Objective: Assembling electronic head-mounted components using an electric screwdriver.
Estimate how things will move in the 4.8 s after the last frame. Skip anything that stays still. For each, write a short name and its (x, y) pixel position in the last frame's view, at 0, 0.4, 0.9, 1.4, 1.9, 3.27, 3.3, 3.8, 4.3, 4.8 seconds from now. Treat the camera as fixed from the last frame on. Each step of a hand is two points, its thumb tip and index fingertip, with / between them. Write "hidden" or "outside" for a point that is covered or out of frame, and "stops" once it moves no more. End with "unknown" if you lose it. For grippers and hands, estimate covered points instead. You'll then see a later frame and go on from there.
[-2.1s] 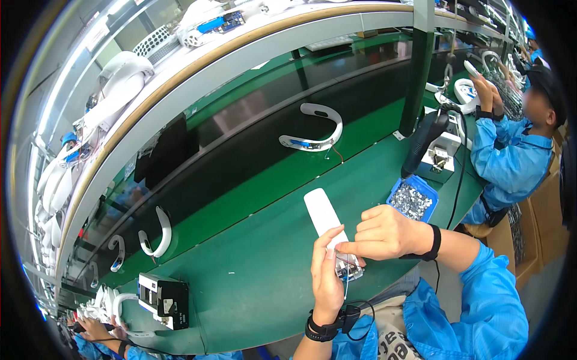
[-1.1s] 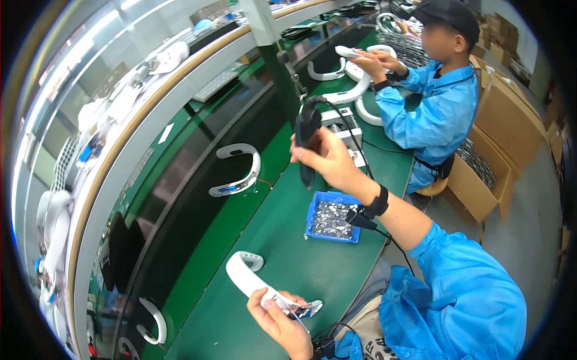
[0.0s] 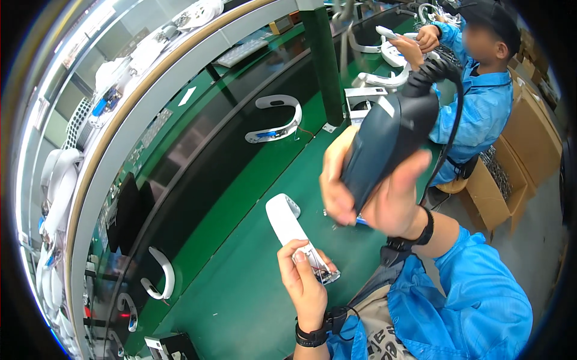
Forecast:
black electric screwdriver: (386, 144) (321, 224) (292, 224) (403, 158) (388, 103) (405, 203) (399, 218) (331, 255) (266, 287) (381, 231)
white curved headset band: (288, 227) (277, 217) (271, 207) (291, 224) (292, 222) (303, 216) (301, 216) (300, 215) (293, 209) (266, 249)
left hand: (300, 252)/(304, 243) (299, 253)/(305, 249) (305, 258)/(303, 243) (305, 248)/(309, 240) (314, 251)/(308, 243) (326, 243)/(320, 230) (327, 243)/(322, 231) (325, 249)/(320, 234) (329, 248)/(324, 236) (261, 264)/(290, 263)
right hand: (436, 161)/(322, 175) (364, 256)/(274, 248) (296, 276)/(277, 257) (418, 187)/(337, 193) (392, 104)/(370, 112) (466, 177)/(359, 191) (466, 194)/(350, 203) (422, 250)/(314, 229) (352, 273)/(297, 233) (409, 200)/(364, 193)

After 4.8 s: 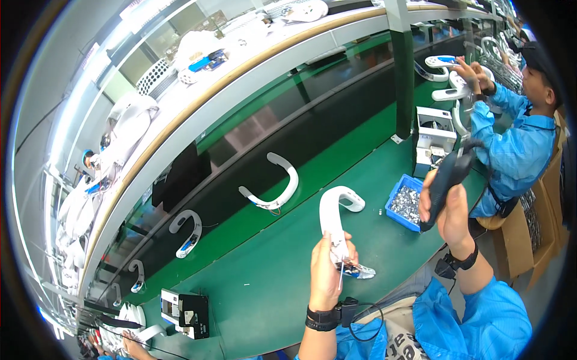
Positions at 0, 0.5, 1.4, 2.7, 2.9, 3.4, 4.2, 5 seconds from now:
black electric screwdriver: (447, 183) (366, 162) stops
white curved headset band: (331, 219) (326, 211) (300, 230) (290, 224) (286, 225) (282, 224) (268, 227) (264, 236)
left hand: (322, 232)/(348, 237) (327, 237)/(342, 222) (317, 253)/(316, 222) (330, 267)/(314, 234) (330, 268)/(313, 234) (324, 269)/(312, 235) (306, 264)/(304, 243) (294, 269)/(297, 251)
right hand: (461, 186)/(426, 182) (393, 249)/(392, 233) (346, 255)/(341, 256) (329, 260)/(324, 257) (326, 260)/(322, 256) (324, 262)/(317, 256) (318, 266)/(305, 262) (304, 268)/(286, 235)

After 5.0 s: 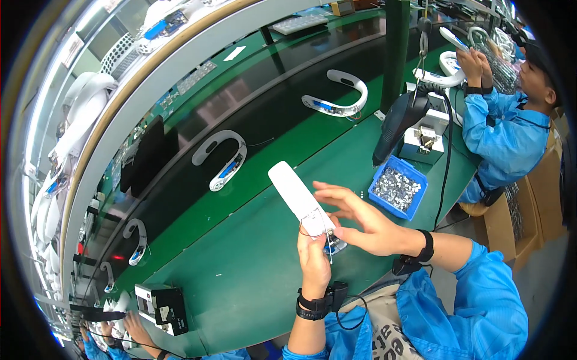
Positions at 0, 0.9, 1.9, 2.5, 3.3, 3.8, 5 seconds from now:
white curved headset band: (297, 195) (286, 196) (243, 142) stops
white curved headset band: (242, 151) (242, 151) (272, 109) (263, 109) (279, 234) (280, 239) (264, 246)
blue bin of small metal parts: (397, 188) (397, 188) (397, 188) (397, 188) (397, 176) (387, 183) (387, 183)
left hand: (320, 235)/(319, 214) (319, 238)/(319, 221) (261, 137)/(249, 139) (269, 121)/(269, 130) (276, 247)/(293, 242) (277, 257)/(274, 238) (302, 264)/(299, 228)
right hand: (340, 230)/(322, 192) (319, 239)/(302, 217) (337, 257)/(329, 252) (376, 225)/(372, 220) (369, 188)/(371, 182) (388, 183)/(390, 180) (314, 247)/(323, 242)

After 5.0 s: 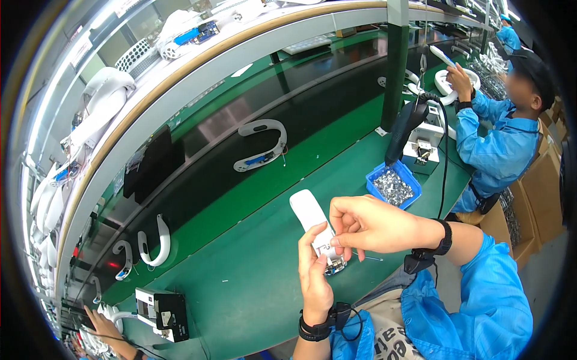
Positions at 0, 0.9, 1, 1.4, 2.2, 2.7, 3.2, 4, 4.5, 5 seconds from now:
black electric screwdriver: (406, 126) (406, 126) (397, 132) (444, 120) (437, 124) (455, 152) (406, 165) (419, 165) (441, 118) (465, 133)
white curved headset band: (312, 219) (312, 219) (305, 222) (316, 218) (331, 204) (335, 196) (361, 252) (368, 246) (340, 201) (352, 201)
left hand: (324, 256)/(318, 224) (324, 248)/(320, 235) (319, 249)/(313, 236) (332, 246)/(324, 235) (340, 233)/(337, 225) (349, 231)/(349, 221) (348, 236)/(341, 219) (353, 232)/(350, 223) (353, 228)/(348, 221) (368, 227)/(361, 219)
right hand: (336, 237)/(344, 233) (400, 149)/(422, 127) (377, 144)/(390, 110) (461, 115)/(430, 118) (457, 115)/(424, 127) (477, 137)/(383, 171) (453, 152)/(350, 211) (455, 155)/(375, 206) (460, 117)/(426, 124) (493, 128)/(449, 135)

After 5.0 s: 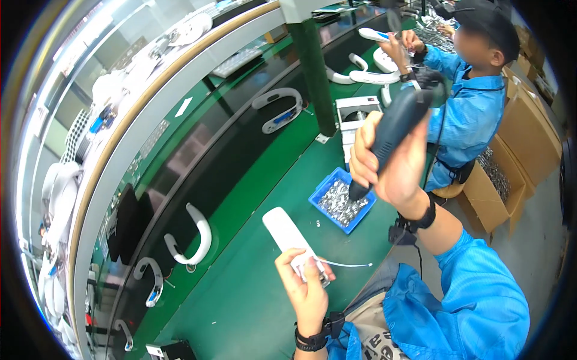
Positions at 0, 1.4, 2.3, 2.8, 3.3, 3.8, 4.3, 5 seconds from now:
black electric screwdriver: (394, 133) (295, 244) (208, 327) stops
white curved headset band: (287, 236) (254, 247) (243, 294) (233, 301) (220, 311) (215, 313) (207, 320) (201, 323)
left hand: (310, 258)/(301, 251) (312, 269)/(298, 260) (245, 304)/(264, 263) (235, 309)/(258, 268) (234, 320)/(249, 276) (231, 325)/(243, 283) (224, 332)/(233, 292) (227, 343)/(227, 300)
right hand: (435, 111)/(374, 140) (332, 253)/(265, 270) (306, 321)/(302, 316) (304, 340)/(310, 339) (304, 354)/(306, 354) (299, 350)/(297, 350) (274, 331)/(267, 329) (269, 341)/(263, 339)

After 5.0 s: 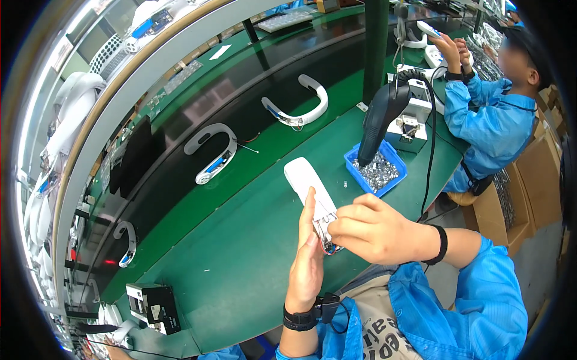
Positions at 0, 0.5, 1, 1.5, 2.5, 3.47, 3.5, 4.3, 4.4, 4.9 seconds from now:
black electric screwdriver: (380, 117) (380, 117) (380, 117) (380, 117) (380, 117) (380, 117) (380, 117) (380, 117) (380, 117) (412, 141)
white curved headset band: (308, 187) (286, 213) (265, 222) (153, 240) (158, 266) stops
white curved headset band: (233, 144) (233, 144) (233, 144) (233, 144) (180, 167) (232, 275) (234, 275) (236, 277) (239, 282) (241, 289)
left hand: (313, 234)/(307, 192) (318, 256)/(299, 215) (305, 254)/(292, 228) (188, 229)/(189, 215) (185, 146)/(191, 138) (262, 289)/(248, 262) (264, 290)/(249, 260) (255, 287)/(258, 265) (257, 288)/(257, 267) (256, 293)/(255, 277)
right hand: (347, 243)/(344, 239) (341, 251)/(332, 250) (319, 261)/(310, 260) (316, 277)/(306, 270) (332, 232)/(328, 225) (313, 261)/(311, 256) (304, 276)/(301, 272) (305, 279)/(290, 278) (348, 243)/(365, 219) (392, 152)/(392, 139)

